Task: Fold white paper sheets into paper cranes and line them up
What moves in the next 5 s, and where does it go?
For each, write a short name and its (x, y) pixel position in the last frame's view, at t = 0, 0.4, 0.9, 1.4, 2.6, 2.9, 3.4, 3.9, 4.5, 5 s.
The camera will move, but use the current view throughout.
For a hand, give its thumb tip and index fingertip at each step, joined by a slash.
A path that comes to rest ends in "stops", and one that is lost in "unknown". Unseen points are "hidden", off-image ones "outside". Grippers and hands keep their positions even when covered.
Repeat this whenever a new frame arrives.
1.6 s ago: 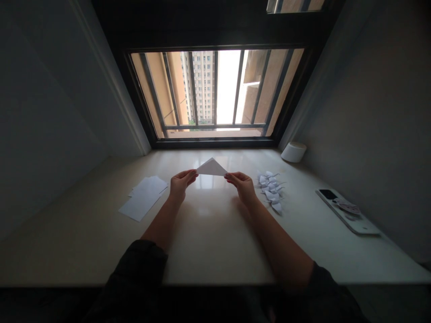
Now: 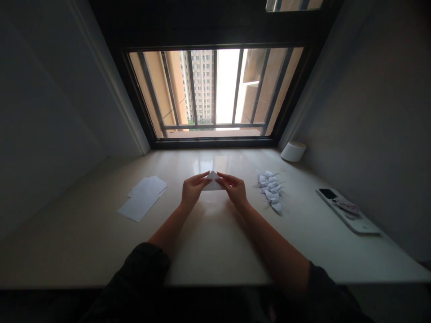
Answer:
left hand: (212, 180)/(209, 172) (212, 180)/(210, 173) (211, 181)/(210, 175) (210, 182)/(209, 181) (205, 175)/(205, 177) (204, 176)/(205, 183) (217, 184)/(217, 184) (221, 187)/(220, 188) stops
right hand: (218, 180)/(218, 174) (218, 180)/(219, 174) (218, 181)/(217, 175) (217, 181)/(220, 171) (214, 180)/(213, 184) (213, 181)/(213, 186) (219, 178)/(218, 181) (229, 172)/(228, 177) (234, 171)/(231, 178) (238, 172)/(234, 179)

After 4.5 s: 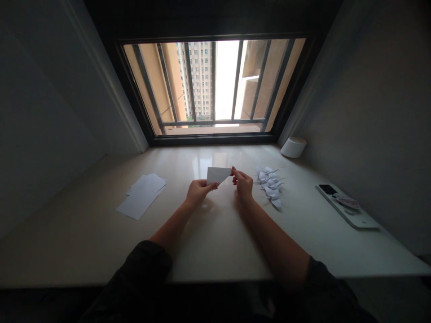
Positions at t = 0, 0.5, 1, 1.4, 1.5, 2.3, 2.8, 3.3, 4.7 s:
white paper sheet: (218, 174) (220, 175) (213, 176) (210, 179) (210, 180) (212, 167) (209, 171) (205, 175) (213, 167)
left hand: (219, 184)/(218, 185) (220, 185)/(219, 188) (213, 185)/(210, 187) (206, 183)/(202, 185) (207, 182)/(202, 183) (208, 175)/(208, 175) (202, 170)/(202, 171) (192, 166)/(191, 166) (193, 166)/(194, 167)
right hand: (234, 168)/(231, 175) (238, 169)/(234, 176) (247, 166)/(239, 166) (214, 185)/(216, 186) (214, 186)/(216, 188) (213, 178)/(210, 183) (207, 185)/(207, 189) (205, 188)/(205, 193) (214, 178)/(214, 184)

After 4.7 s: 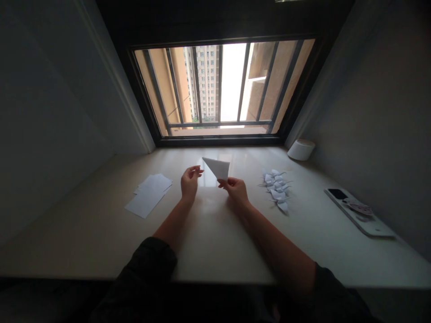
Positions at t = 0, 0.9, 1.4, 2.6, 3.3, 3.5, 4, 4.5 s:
white paper sheet: (218, 168) (217, 177) (219, 176) (214, 166) (217, 171) (215, 170) (218, 173) (217, 180)
left hand: (198, 167)/(199, 167) (209, 175)/(208, 168) (211, 177)/(208, 176) (205, 172)/(201, 175) (208, 173)/(206, 176) (206, 172)/(205, 176) (209, 174)/(200, 168) (215, 178)/(214, 172)
right hand: (219, 179)/(219, 185) (224, 175)/(223, 177) (229, 172)/(226, 177) (228, 175)/(231, 167) (229, 173)/(227, 175) (227, 174)/(227, 176) (230, 172)/(233, 168) (223, 177)/(223, 171)

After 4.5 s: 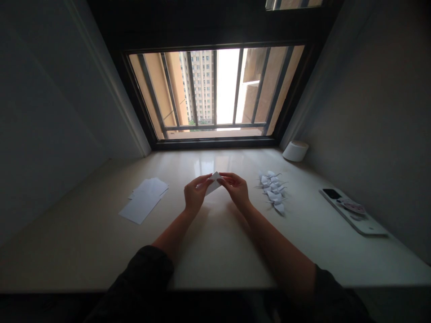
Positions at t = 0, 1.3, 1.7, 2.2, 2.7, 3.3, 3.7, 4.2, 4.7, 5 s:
left hand: (212, 181)/(211, 175) (212, 182)/(212, 176) (211, 182)/(213, 176) (208, 178)/(206, 173) (209, 178)/(208, 173) (208, 178)/(206, 171) (214, 181)/(214, 181) (218, 186)/(218, 187) (220, 190)/(217, 194) (214, 188)/(211, 192)
right hand: (220, 180)/(220, 174) (221, 180)/(221, 173) (221, 179)/(221, 173) (214, 184)/(214, 184) (214, 184)/(213, 187) (216, 184)/(218, 188) (219, 182)/(222, 187) (221, 180)/(220, 181) (228, 176)/(227, 180) (225, 177)/(226, 183)

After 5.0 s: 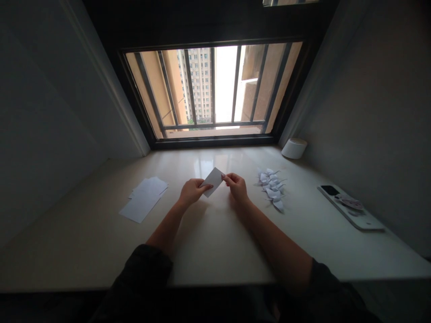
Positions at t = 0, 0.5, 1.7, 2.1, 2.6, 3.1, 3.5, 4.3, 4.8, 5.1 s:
white paper sheet: (212, 181) (207, 182) (215, 169) (215, 170) (213, 171) (207, 178) (204, 180) (211, 170) stops
left hand: (213, 186)/(210, 190) (204, 184)/(199, 186) (211, 180)/(211, 180) (211, 179)/(211, 180) (207, 175)/(207, 175) (195, 171)/(194, 172) (192, 175)/(190, 177) (213, 181)/(212, 180) (209, 177)/(208, 179) (214, 180)/(214, 180)
right hand: (223, 175)/(225, 181) (217, 185)/(218, 188) (215, 180)/(215, 185) (213, 183)/(213, 188) (210, 186)/(211, 190) (205, 192)/(207, 196) (205, 194)/(206, 197) (215, 181)/(216, 186) (217, 181)/(218, 185) (216, 179)/(217, 182)

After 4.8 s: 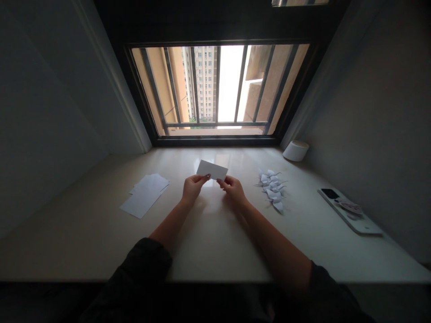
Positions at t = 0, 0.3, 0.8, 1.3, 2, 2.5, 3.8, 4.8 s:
left hand: (211, 176)/(210, 178) (215, 179)/(215, 179) (213, 177)/(212, 179) (215, 182)/(210, 182) (211, 177)/(208, 175) (215, 180)/(214, 176) (211, 179)/(212, 178) (200, 176)/(201, 176)
right hand: (218, 180)/(219, 184) (218, 178)/(218, 181) (224, 173)/(217, 182) (219, 179)/(221, 167) (221, 177)/(222, 178) (215, 181)/(217, 184) (223, 175)/(222, 176) (228, 175)/(225, 169)

